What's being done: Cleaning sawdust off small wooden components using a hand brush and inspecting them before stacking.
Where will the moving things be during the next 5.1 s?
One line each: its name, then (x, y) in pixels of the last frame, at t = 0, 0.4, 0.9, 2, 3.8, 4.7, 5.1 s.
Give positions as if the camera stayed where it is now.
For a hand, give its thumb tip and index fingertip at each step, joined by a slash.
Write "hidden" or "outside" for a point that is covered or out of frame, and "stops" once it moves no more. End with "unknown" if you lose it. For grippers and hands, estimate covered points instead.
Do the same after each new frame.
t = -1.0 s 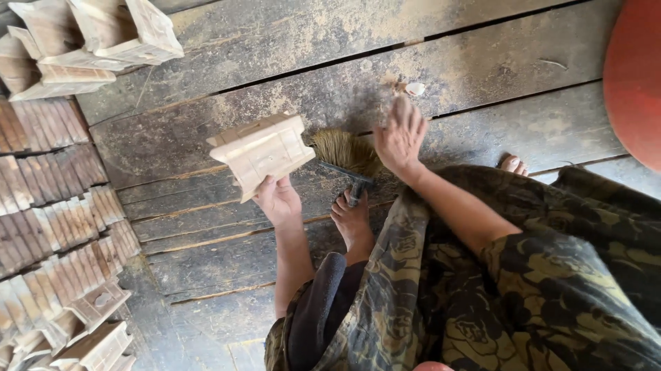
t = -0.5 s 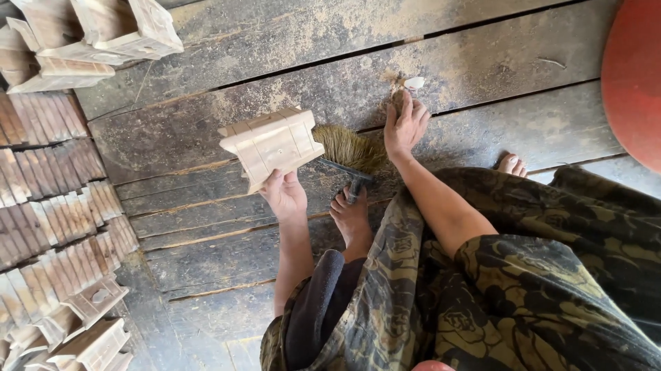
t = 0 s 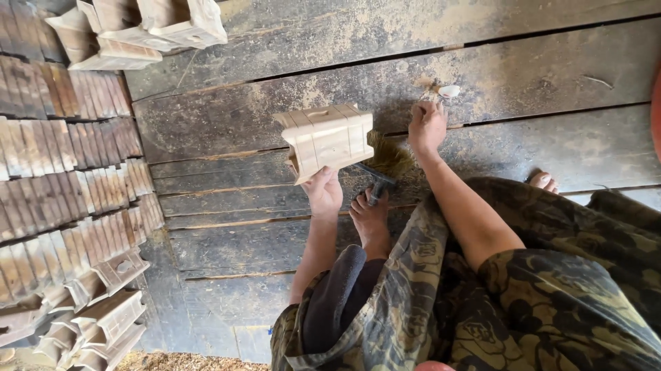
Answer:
small pale wooden box: (324, 141) (332, 144) (337, 147) (338, 149) (277, 140) (261, 143) (260, 135)
hand brush with dark handle: (383, 168) (383, 168) (383, 168) (383, 168) (398, 88) (401, 99) (411, 108)
left hand: (327, 165)/(288, 145) (335, 173)/(298, 149) (340, 178)/(309, 156) (338, 179)/(309, 158) (257, 156)/(265, 138) (285, 143)/(250, 141) (260, 150)/(239, 150)
right hand: (416, 106)/(417, 110) (365, 125)/(365, 128) (350, 130)/(354, 121) (374, 100)/(373, 93) (404, 102)/(409, 94) (397, 112)/(399, 109) (404, 106)/(415, 96)

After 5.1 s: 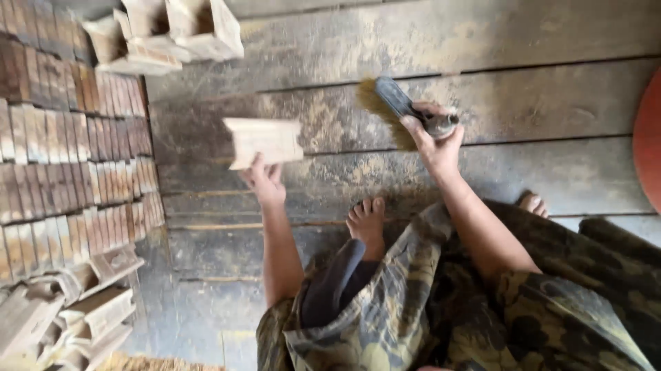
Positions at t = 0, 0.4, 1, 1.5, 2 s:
small pale wooden box: (264, 142) (280, 139) (285, 138) (321, 138) (311, 153)
hand brush with dark handle: (401, 109) (349, 154) (386, 125) (348, 100) (340, 129)
left hand: (263, 157)/(243, 156) (260, 149)/(278, 128) (297, 153)/(259, 140) (321, 164)/(286, 129) (323, 168)/(289, 134)
right hand: (399, 121)/(410, 112) (360, 149)/(362, 142) (387, 136)/(387, 130) (377, 95)/(384, 85) (394, 87)/(402, 87)

